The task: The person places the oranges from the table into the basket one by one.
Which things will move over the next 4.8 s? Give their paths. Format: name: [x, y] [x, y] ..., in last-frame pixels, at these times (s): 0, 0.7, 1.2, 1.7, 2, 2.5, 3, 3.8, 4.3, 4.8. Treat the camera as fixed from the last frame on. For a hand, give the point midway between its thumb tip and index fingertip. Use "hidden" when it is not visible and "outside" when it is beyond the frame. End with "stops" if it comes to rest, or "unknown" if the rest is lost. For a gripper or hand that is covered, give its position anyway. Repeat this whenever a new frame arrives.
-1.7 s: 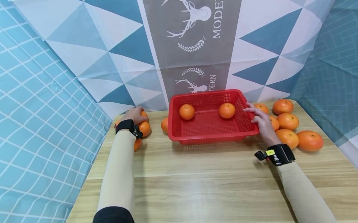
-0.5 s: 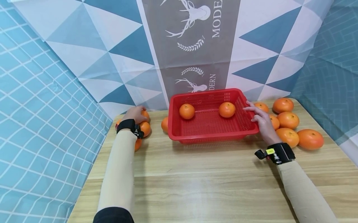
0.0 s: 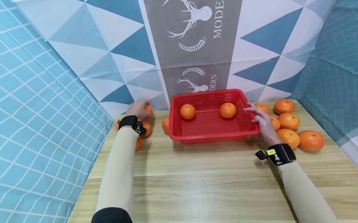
orange: [147, 110] [149, 101] [153, 95] [160, 92] [164, 91] [171, 91] [179, 93] [191, 95] [199, 97] [207, 97]
left hand: [145, 108] [149, 99] [152, 94] [160, 91] [164, 90] [171, 89] [179, 91] [192, 93] [201, 95] [208, 96]

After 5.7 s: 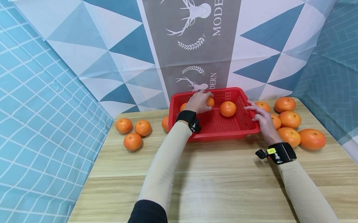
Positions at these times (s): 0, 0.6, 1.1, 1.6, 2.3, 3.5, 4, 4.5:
left hand: [210, 102] [210, 107] [210, 108] [210, 109] [211, 109] [208, 95] [199, 93] [184, 92]

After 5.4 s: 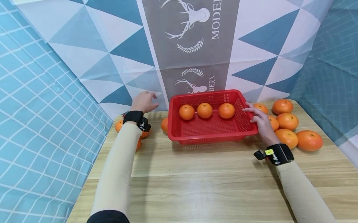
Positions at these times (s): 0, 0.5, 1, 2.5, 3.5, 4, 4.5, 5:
orange: [121, 126] [121, 126] [121, 126] [125, 127] [125, 124] [126, 118] [127, 114] [137, 109]
left hand: [153, 101] [138, 108] [127, 113] [125, 125] [126, 123] [126, 117] [126, 113] [137, 108]

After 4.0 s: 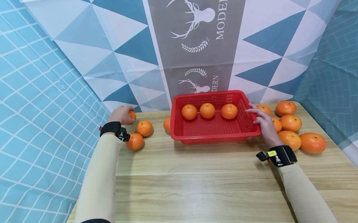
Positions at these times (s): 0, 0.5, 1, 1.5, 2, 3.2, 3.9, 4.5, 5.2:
orange: [129, 116] [130, 112] [140, 108] [152, 104] [162, 99] [195, 100] [215, 102] [223, 110] [222, 112]
left hand: [129, 115] [129, 111] [140, 107] [152, 102] [163, 99] [197, 99] [217, 103] [224, 110] [224, 114]

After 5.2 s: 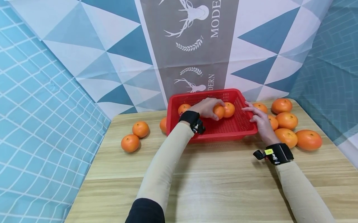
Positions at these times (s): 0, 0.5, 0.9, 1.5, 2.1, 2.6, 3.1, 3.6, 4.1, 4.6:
left hand: [220, 113] [219, 116] [218, 118] [219, 117] [219, 110] [211, 105] [194, 100] [170, 102] [157, 104] [150, 112]

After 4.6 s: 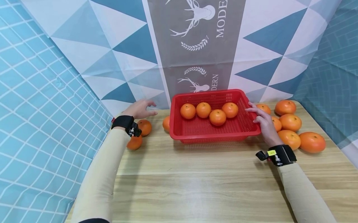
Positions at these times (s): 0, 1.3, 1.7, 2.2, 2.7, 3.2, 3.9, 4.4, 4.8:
orange: [144, 128] [144, 128] [144, 127] [143, 123] [141, 113] [143, 110] [160, 102] [177, 100] [188, 101]
left hand: [153, 111] [147, 127] [147, 127] [146, 121] [144, 112] [146, 108] [162, 99] [179, 99] [191, 100]

